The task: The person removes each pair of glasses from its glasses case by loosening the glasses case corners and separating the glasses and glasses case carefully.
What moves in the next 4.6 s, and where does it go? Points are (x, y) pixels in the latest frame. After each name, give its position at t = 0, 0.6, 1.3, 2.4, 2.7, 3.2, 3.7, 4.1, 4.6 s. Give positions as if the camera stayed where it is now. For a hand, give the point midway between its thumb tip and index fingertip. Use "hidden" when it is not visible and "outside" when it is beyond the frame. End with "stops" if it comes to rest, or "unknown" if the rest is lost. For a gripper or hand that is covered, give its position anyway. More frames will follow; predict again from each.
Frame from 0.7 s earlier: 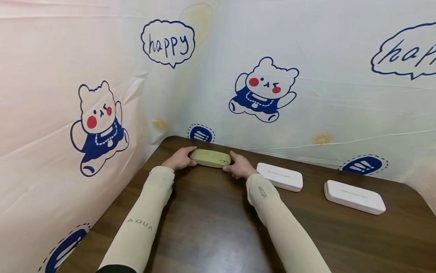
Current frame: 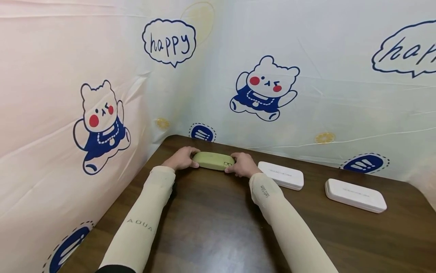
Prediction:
green glasses case: (214, 161) (221, 167) (272, 211) (294, 241) stops
left hand: (192, 158) (198, 165) (241, 208) (256, 236) stops
right hand: (222, 163) (230, 170) (281, 214) (299, 248) (300, 245) (301, 238) (300, 235) (300, 229) (298, 224)

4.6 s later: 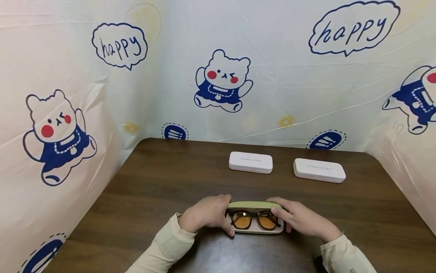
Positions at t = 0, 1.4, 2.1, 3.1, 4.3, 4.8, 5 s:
left hand: (225, 223) (220, 229) (219, 224) (222, 210) (233, 206) (227, 211) (224, 211)

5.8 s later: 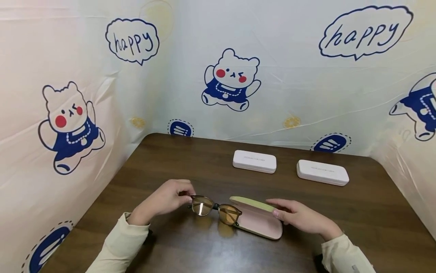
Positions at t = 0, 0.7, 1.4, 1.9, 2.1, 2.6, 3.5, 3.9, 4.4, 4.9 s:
dark-framed glasses with amber lenses: (216, 209) (174, 199) (164, 200) (169, 199) stops
left hand: (186, 201) (142, 199) (136, 195) (141, 195) (141, 195) (142, 191) (231, 198) (235, 205) (234, 208) (232, 212)
right hand: (263, 206) (264, 210) (264, 209) (264, 208) (264, 208) (265, 209) (264, 209) (265, 209) (267, 217) (268, 220)

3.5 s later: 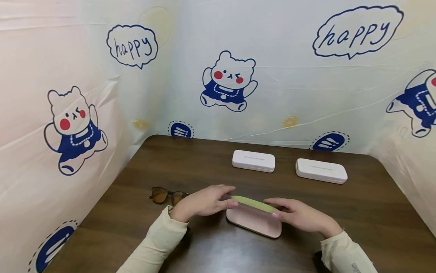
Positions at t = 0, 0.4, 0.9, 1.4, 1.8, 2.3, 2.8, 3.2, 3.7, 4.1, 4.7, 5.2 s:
green glasses case: (254, 217) (256, 216) (255, 216) (254, 217) (255, 217) (255, 217) (255, 216) (255, 216) (255, 210) (253, 202) (227, 185) (207, 167)
left hand: (229, 196) (234, 203) (232, 206) (231, 210) (231, 211) (231, 211) (231, 214) (230, 216) (234, 207) (230, 197) (208, 180) (188, 163)
right hand: (261, 207) (262, 207) (265, 214) (265, 218) (266, 218) (265, 220) (263, 221) (262, 222) (264, 213) (260, 203) (236, 189) (215, 172)

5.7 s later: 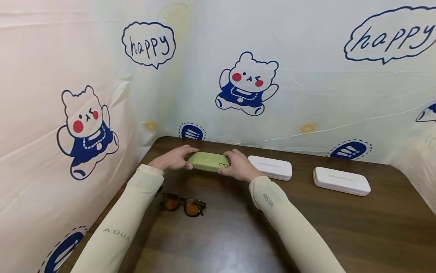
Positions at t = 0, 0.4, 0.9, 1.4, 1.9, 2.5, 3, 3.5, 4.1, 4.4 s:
white glasses case: (270, 168) (270, 168) (270, 168) (270, 168) (270, 168) (273, 168) (274, 173) (276, 183) (278, 192) (278, 191)
left hand: (189, 158) (182, 156) (182, 157) (183, 155) (233, 156) (249, 163) (248, 167) (248, 180) (249, 188) (250, 187)
right hand: (214, 163) (207, 160) (206, 161) (229, 148) (276, 158) (280, 170) (280, 174) (283, 187) (286, 195) (286, 195)

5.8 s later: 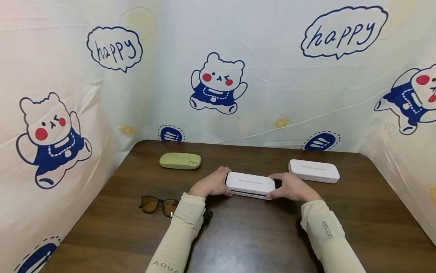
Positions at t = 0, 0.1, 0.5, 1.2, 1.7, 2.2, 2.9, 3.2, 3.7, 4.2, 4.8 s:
thin-framed clear glasses: hidden hidden hidden (250, 186) (250, 186) (250, 186) (250, 186) (247, 184) (248, 185) (253, 178) (254, 203)
right hand: (262, 188) (262, 186) (262, 185) (267, 180) (264, 175) (263, 171) (244, 181) (243, 184) (246, 184) (250, 180) (251, 205)

